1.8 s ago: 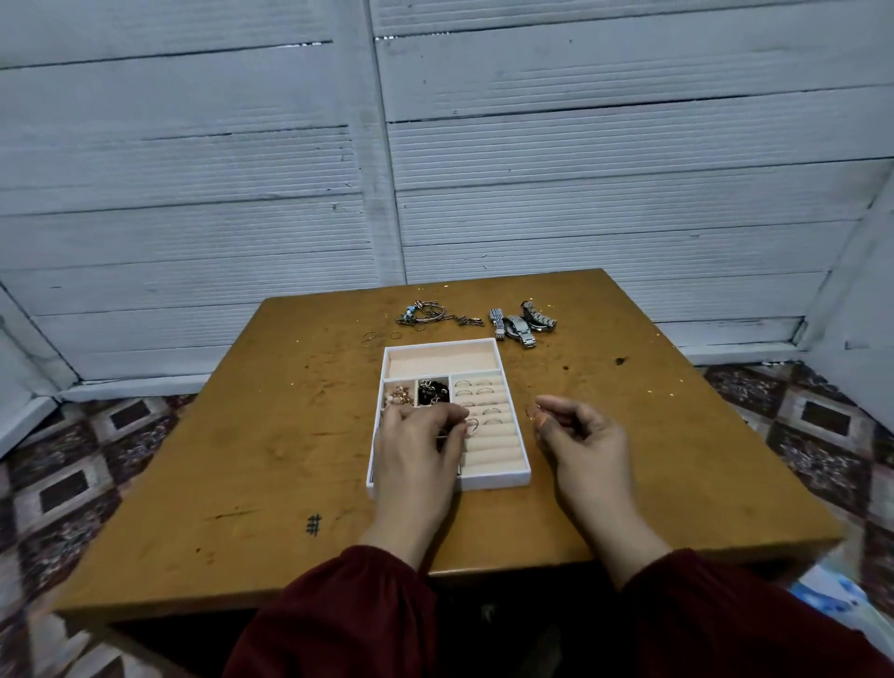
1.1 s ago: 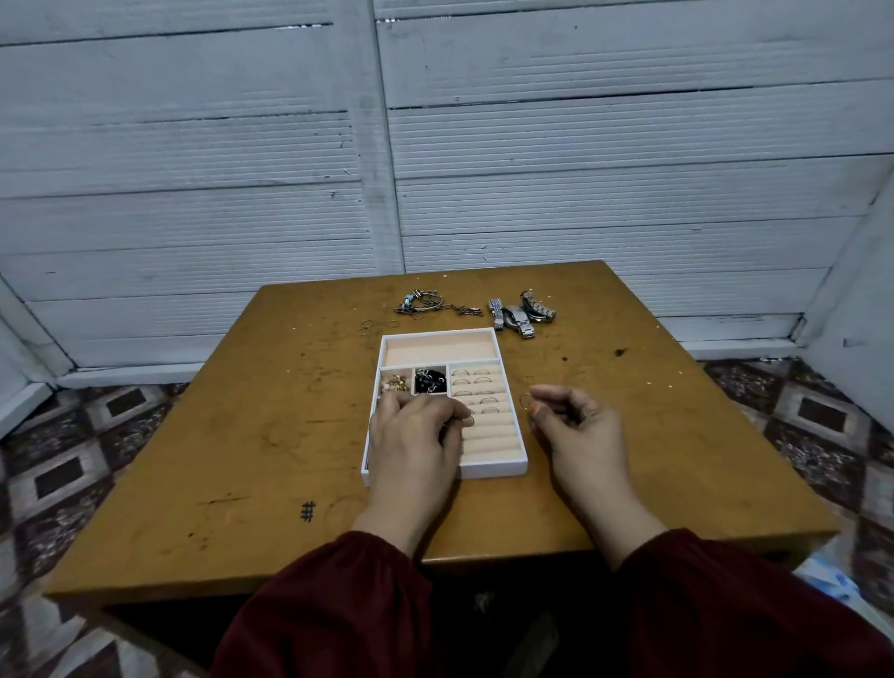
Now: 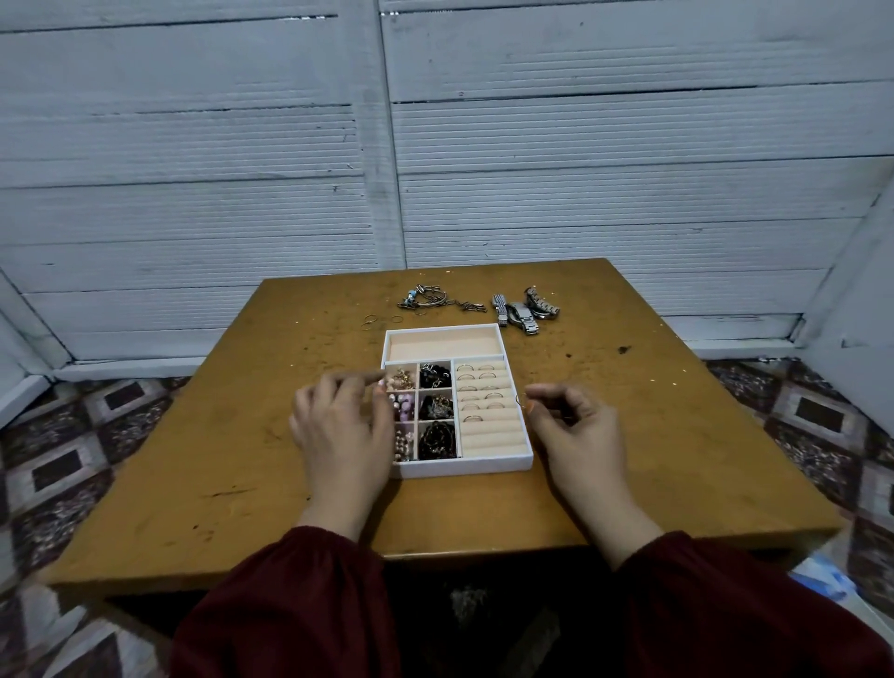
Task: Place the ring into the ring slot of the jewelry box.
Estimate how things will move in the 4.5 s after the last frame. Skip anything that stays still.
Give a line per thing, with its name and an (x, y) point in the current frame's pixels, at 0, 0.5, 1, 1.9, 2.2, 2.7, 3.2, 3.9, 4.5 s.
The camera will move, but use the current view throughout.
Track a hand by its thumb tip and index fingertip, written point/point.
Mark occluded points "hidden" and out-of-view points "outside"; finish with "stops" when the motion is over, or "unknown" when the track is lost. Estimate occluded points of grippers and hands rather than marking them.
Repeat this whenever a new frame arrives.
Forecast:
thin metal ring: (524, 403) (496, 413) stops
thin metal ring: hidden hidden hidden hidden hidden (371, 322) (371, 322) (360, 316) (351, 311)
left hand: (371, 386)/(375, 377) (348, 406)/(342, 393) (348, 407)/(340, 396) (347, 406)/(342, 394) (347, 406)/(344, 395) (352, 375)/(351, 366) (358, 317)/(353, 316) (362, 316)/(356, 315) (342, 307)/(348, 298)
right hand: (529, 404)/(525, 391) (503, 415)/(496, 407) (511, 411)/(492, 406) (519, 413)/(499, 393) (521, 390)/(499, 373) (417, 337)/(402, 326) (392, 303)/(382, 300) (370, 312)/(363, 310) (374, 311)/(367, 310)

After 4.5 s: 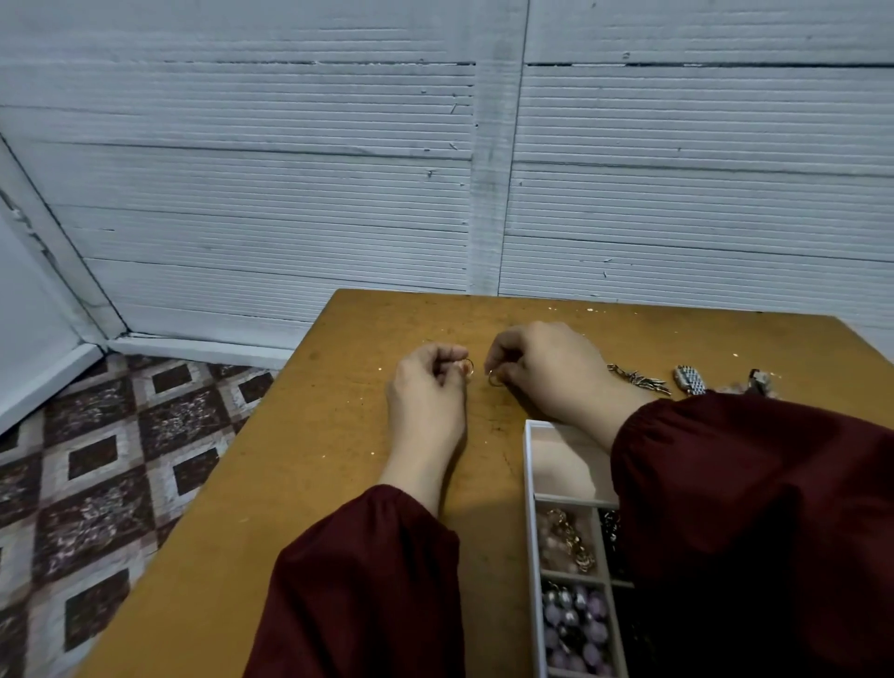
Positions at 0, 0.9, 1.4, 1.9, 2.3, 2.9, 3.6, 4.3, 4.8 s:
thin metal ring: (465, 368) (699, 548) outside outside outside outside stops
thin metal ring: (494, 377) (771, 553) (890, 677) (879, 672) (879, 677) outside outside outside outside
left hand: (454, 361)/(468, 352) (684, 563)/(725, 558) outside outside outside (492, 608)/(501, 554) (468, 608)/(471, 564) (465, 605)/(468, 564) (474, 605)/(480, 562)
right hand: (497, 371)/(488, 369) (809, 568)/(824, 561) outside outside outside outside outside outside outside

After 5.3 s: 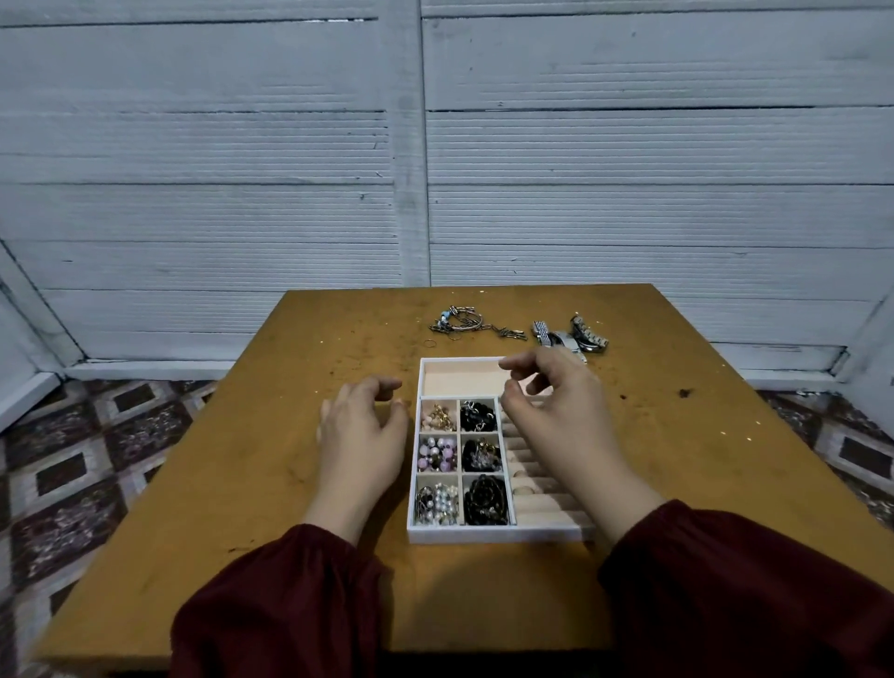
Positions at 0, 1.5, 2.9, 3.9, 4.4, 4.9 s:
thin metal ring: hidden hidden (458, 377) (529, 498) stops
thin metal ring: hidden hidden (565, 373) (595, 467) stops
left hand: (395, 397)/(396, 377) (430, 337)/(429, 334) (450, 373)/(463, 362) (527, 491)/(531, 482) (531, 489)/(535, 478) (523, 498)/(537, 494)
right hand: (506, 383)/(498, 368) (455, 324)/(456, 309) (565, 376)/(565, 361) (597, 467)/(618, 458) stops

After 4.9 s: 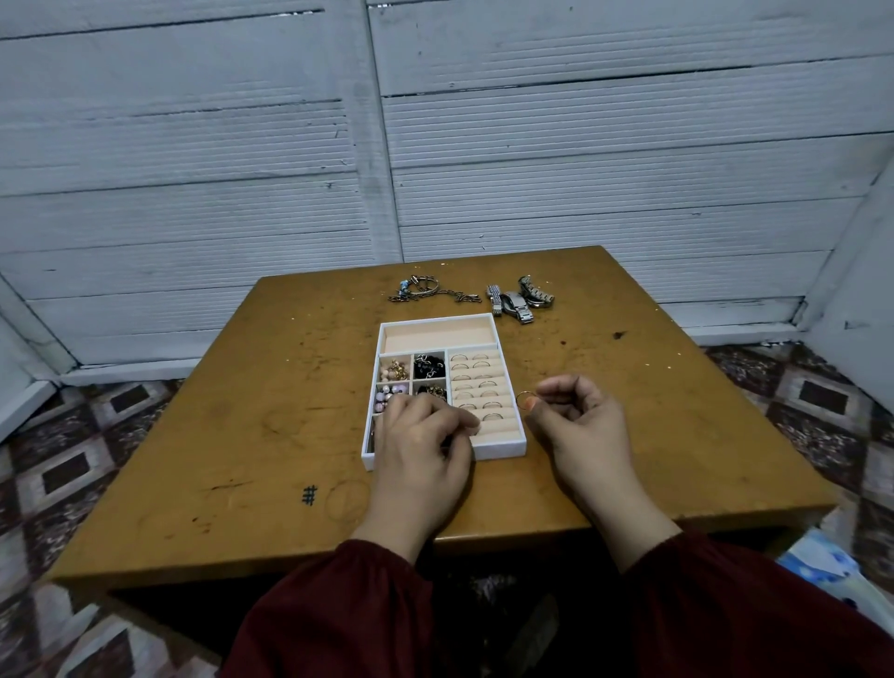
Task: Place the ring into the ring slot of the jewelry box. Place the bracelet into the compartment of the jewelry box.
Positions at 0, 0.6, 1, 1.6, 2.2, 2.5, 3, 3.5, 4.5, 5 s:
thin metal ring: (525, 401) (524, 402) (506, 414) (494, 426) stops
left hand: (458, 423)/(474, 422) (456, 421)/(471, 414) (362, 397)/(373, 386) (329, 414)/(327, 401) (330, 416)/(328, 402) (332, 415)/(328, 400) (337, 413)/(333, 399) (377, 346)/(377, 329) (421, 290)/(419, 286) (418, 269)/(416, 270)
right hand: (525, 400)/(538, 388) (525, 401)/(537, 391) (508, 414)/(507, 405) (506, 421)/(488, 420) (507, 429)/(484, 426) (507, 429)/(483, 426) (524, 399)/(510, 380) (522, 347)/(528, 329) (510, 333)/(544, 304) (510, 332)/(544, 305)

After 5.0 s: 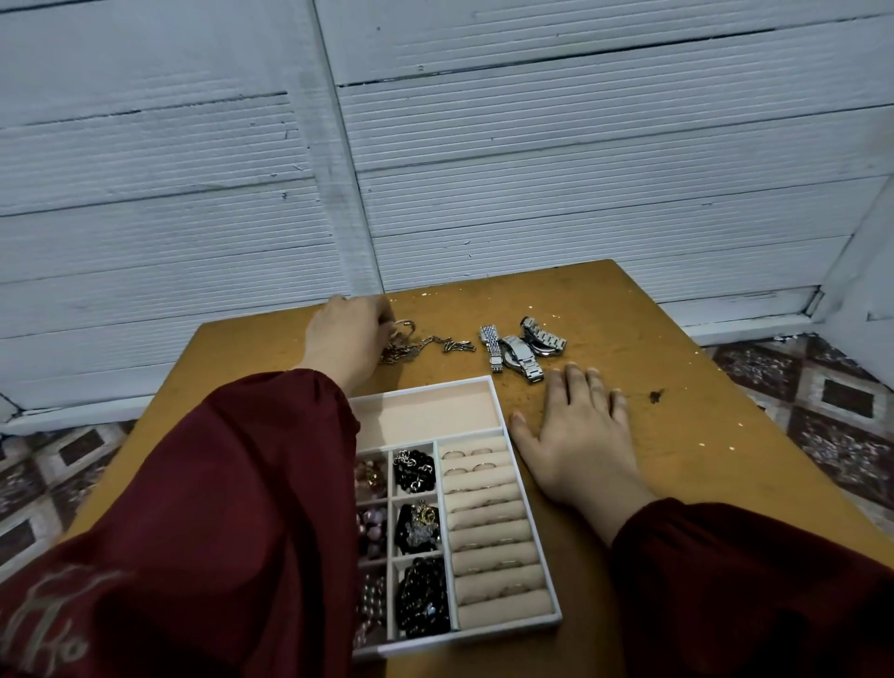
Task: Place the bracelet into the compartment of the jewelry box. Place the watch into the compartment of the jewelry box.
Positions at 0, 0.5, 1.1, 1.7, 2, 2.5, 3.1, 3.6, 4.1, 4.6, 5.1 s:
silver bangle with blue charms: (398, 335) (408, 320) (452, 317) (450, 395) (464, 405) stops
left hand: (391, 318)/(389, 318) (392, 289)/(393, 296) (419, 308)/(428, 309) (418, 391)/(420, 378) (434, 407)/(436, 392) (448, 371)/(446, 375) (433, 393)/(429, 397) (441, 407)/(426, 404) (437, 410)/(435, 403) (431, 407)/(425, 407) (431, 400)/(430, 416)

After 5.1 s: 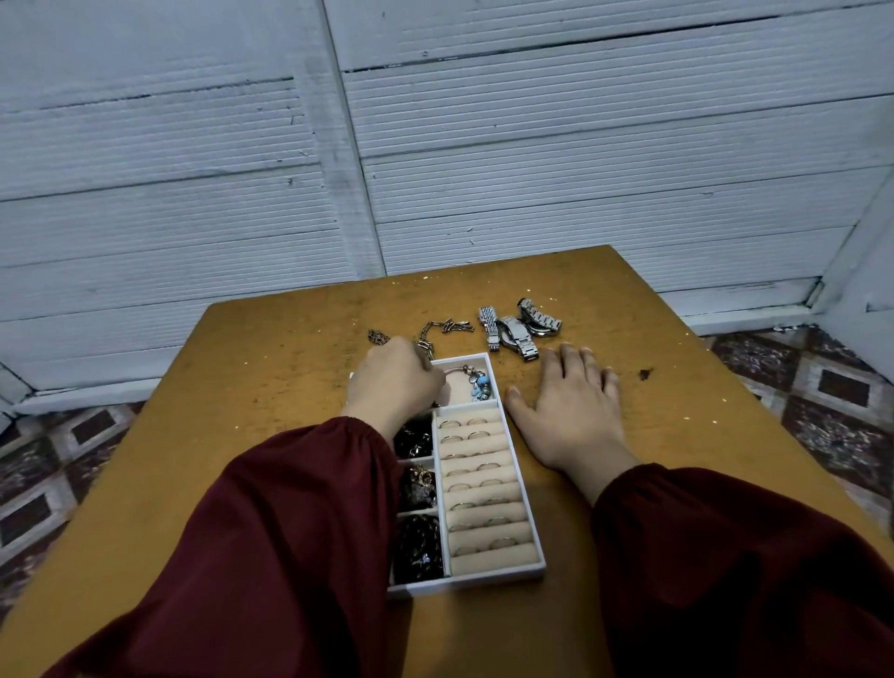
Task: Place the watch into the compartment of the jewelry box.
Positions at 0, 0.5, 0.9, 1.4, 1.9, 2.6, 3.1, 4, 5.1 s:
silver bangle with blue charms: (465, 382) (483, 388) (483, 388) (483, 388) (483, 388) (483, 388) hidden hidden hidden
silver watch with dark dial: (517, 337) (517, 337) (517, 337) (517, 337) (517, 337) (557, 337) (585, 329) (578, 324) (505, 289)
silver watch with white dial: (538, 319) (538, 319) (538, 319) (540, 318) (548, 322) (583, 301) (602, 291) (613, 286) (574, 293)
left hand: (430, 375)/(429, 390) (477, 345)/(488, 344) (500, 319)/(512, 322) (477, 308)/(488, 309) (493, 331)/(499, 336) (526, 339)/(549, 334) (570, 345)/(573, 328) (561, 306)/(562, 302) (511, 271)/(502, 293)
right hand: (512, 379)/(550, 340) (536, 359)/(558, 342) (545, 338)/(561, 299) (537, 325)/(553, 301) (564, 300)/(565, 306) (576, 291)/(579, 290) (603, 280)/(606, 279) (621, 276)/(622, 271) (580, 281)/(585, 277)

